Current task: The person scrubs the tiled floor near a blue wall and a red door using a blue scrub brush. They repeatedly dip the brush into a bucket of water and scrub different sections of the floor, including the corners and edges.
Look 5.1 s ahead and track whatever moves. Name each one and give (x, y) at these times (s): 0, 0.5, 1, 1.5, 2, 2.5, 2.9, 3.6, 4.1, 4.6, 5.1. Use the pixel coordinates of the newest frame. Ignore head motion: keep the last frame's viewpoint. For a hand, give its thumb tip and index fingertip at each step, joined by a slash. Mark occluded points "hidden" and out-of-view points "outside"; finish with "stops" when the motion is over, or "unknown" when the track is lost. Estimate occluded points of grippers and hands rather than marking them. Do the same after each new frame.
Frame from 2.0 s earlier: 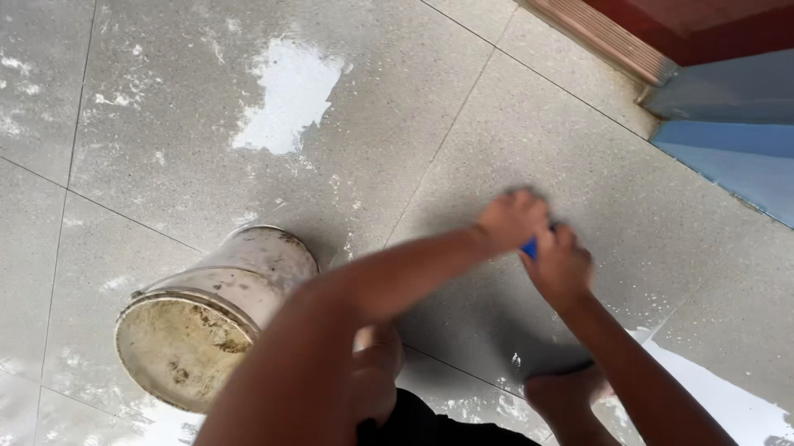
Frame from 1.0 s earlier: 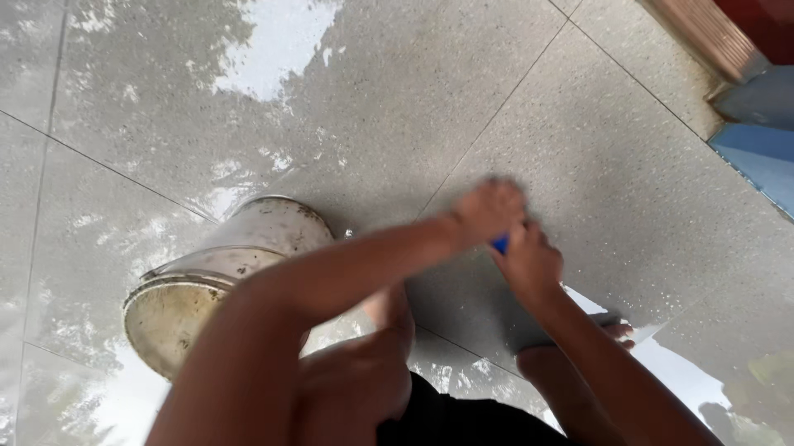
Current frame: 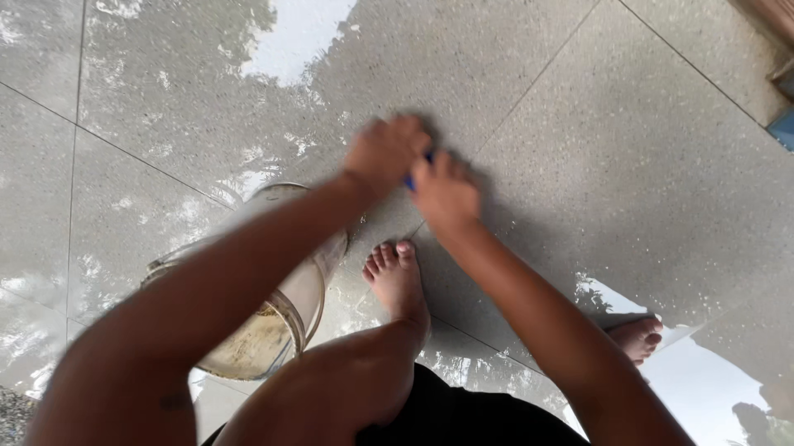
blue scrub brush: (418, 170) (496, 234) (489, 237) (473, 231) (484, 127) (574, 62) outside outside outside outside outside
stained white bucket: (252, 285) (252, 285) (252, 285) (203, 301) (104, 125) (141, 54) outside outside outside stops
left hand: (414, 152)/(415, 146) (501, 216)/(495, 211) (192, 284)/(65, 228) (179, 363)/(132, 341) outside outside outside (218, 127)/(235, 148) outside outside outside
right hand: (411, 193)/(424, 167) (484, 250)/(503, 232) (487, 256)/(508, 236) (479, 259)/(488, 219) (504, 166)/(496, 114) (558, 103)/(611, 44) outside outside (564, 28)/outside outside outside

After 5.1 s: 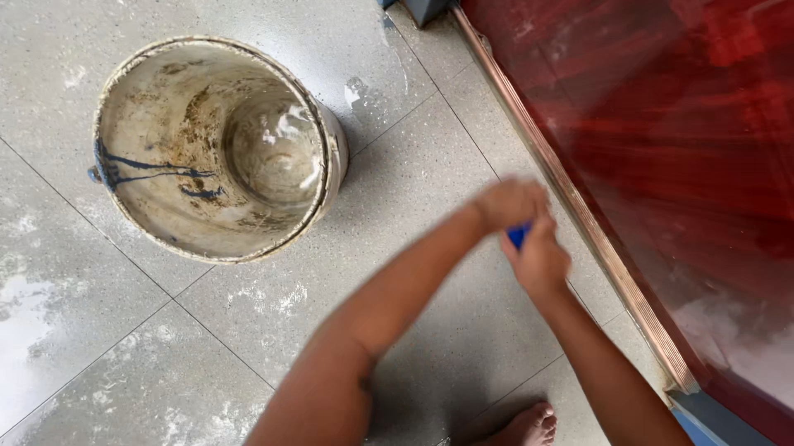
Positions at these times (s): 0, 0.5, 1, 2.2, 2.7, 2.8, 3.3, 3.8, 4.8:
blue scrub brush: (519, 232) (501, 218) (468, 141) (490, 190) (537, 259) (495, 186) (538, 316) (411, 136) (374, 163)
left hand: (537, 213)/(537, 219) (506, 183)/(514, 169) (481, 116)/(474, 101) (489, 187)/(494, 151) (542, 239)/(545, 225) (496, 165)/(496, 150) (539, 292)/(552, 280) (430, 120)/(415, 99) (371, 161)/(379, 133)
right hand: (493, 236)/(538, 216) (484, 223)/(514, 171) (450, 164)/(477, 109) (478, 209)/(498, 166) (512, 255)/(550, 216) (479, 202)/(507, 169) (523, 329)/(547, 283) (406, 164)/(427, 130) (366, 183)/(382, 141)

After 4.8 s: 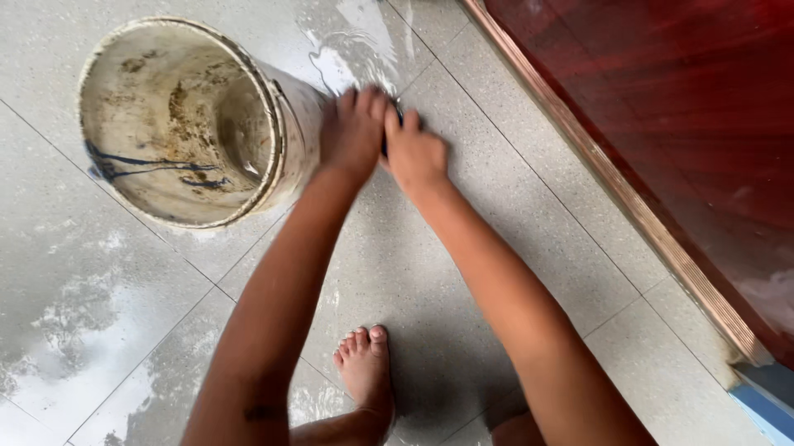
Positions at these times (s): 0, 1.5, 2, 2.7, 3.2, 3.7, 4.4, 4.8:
blue scrub brush: (385, 133) (459, 244) outside outside outside outside outside (572, 434)
left hand: (380, 129)/(384, 100) (463, 225)/(473, 221) outside outside outside outside outside (552, 445)/(583, 427)
right hand: (382, 155)/(391, 109) (451, 256)/(461, 225) outside outside outside outside outside (551, 435)/(582, 436)

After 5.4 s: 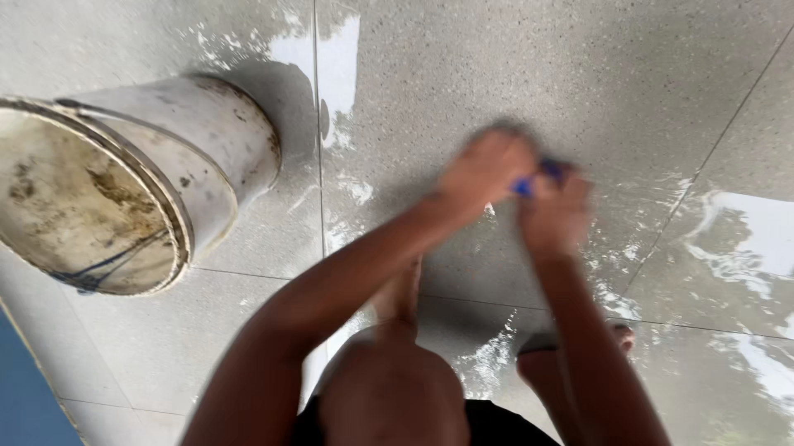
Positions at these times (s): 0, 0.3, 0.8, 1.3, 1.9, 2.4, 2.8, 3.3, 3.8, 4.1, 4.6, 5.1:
blue scrub brush: (531, 181) (345, 173) (595, 215) (403, 200) (516, 214) (517, 215) (517, 207) (612, 218) (436, 183) (349, 199) (531, 231) (427, 239)
left hand: (525, 161)/(525, 154) (341, 197)/(330, 148) (593, 186)/(601, 183) (388, 209)/(396, 179) (499, 217)/(515, 197) (506, 213)/(511, 200) (514, 193)/(516, 192) (609, 201)/(624, 184) (427, 187)/(444, 166) (347, 216)/(345, 186) (531, 225)/(530, 210) (422, 243)/(422, 226)
right hand: (524, 192)/(540, 181) (358, 173)/(330, 163) (580, 213)/(602, 202) (414, 238)/(402, 195) (511, 208)/(520, 215) (510, 234)/(515, 217) (502, 228)/(524, 204) (592, 225)/(623, 211) (439, 200)/(449, 190) (368, 209)/(351, 200) (524, 240)/(538, 229) (440, 244)/(442, 220)

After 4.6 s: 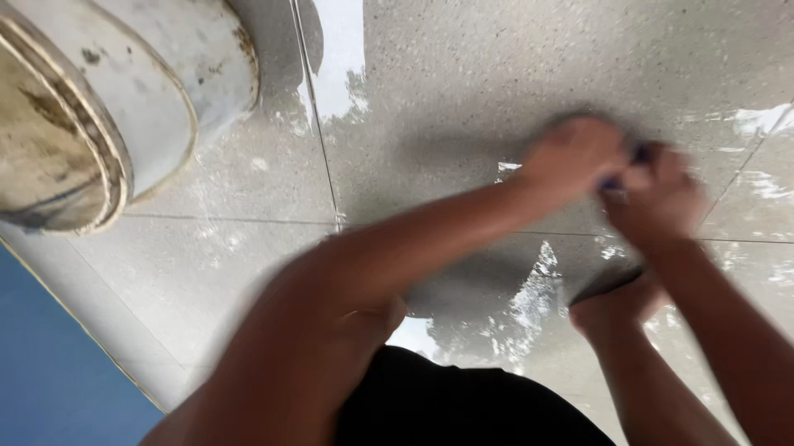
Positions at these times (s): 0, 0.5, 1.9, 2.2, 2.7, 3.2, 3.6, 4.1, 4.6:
blue scrub brush: (620, 171) (482, 196) (497, 226) (411, 226) (667, 236) (447, 228) (614, 244) (338, 210) (564, 202)
left hand: (620, 164)/(616, 145) (475, 201)/(475, 180) (489, 233)/(489, 216) (397, 238)/(401, 215) (647, 228)/(654, 218) (441, 226)/(446, 216) (602, 230)/(606, 223) (341, 229)/(339, 193) (553, 187)/(557, 175)
right hand: (611, 185)/(633, 167) (501, 200)/(503, 168) (509, 233)/(494, 221) (429, 242)/(407, 233) (664, 248)/(675, 240) (460, 232)/(452, 227) (619, 250)/(609, 224) (362, 221)/(342, 203) (541, 212)/(572, 193)

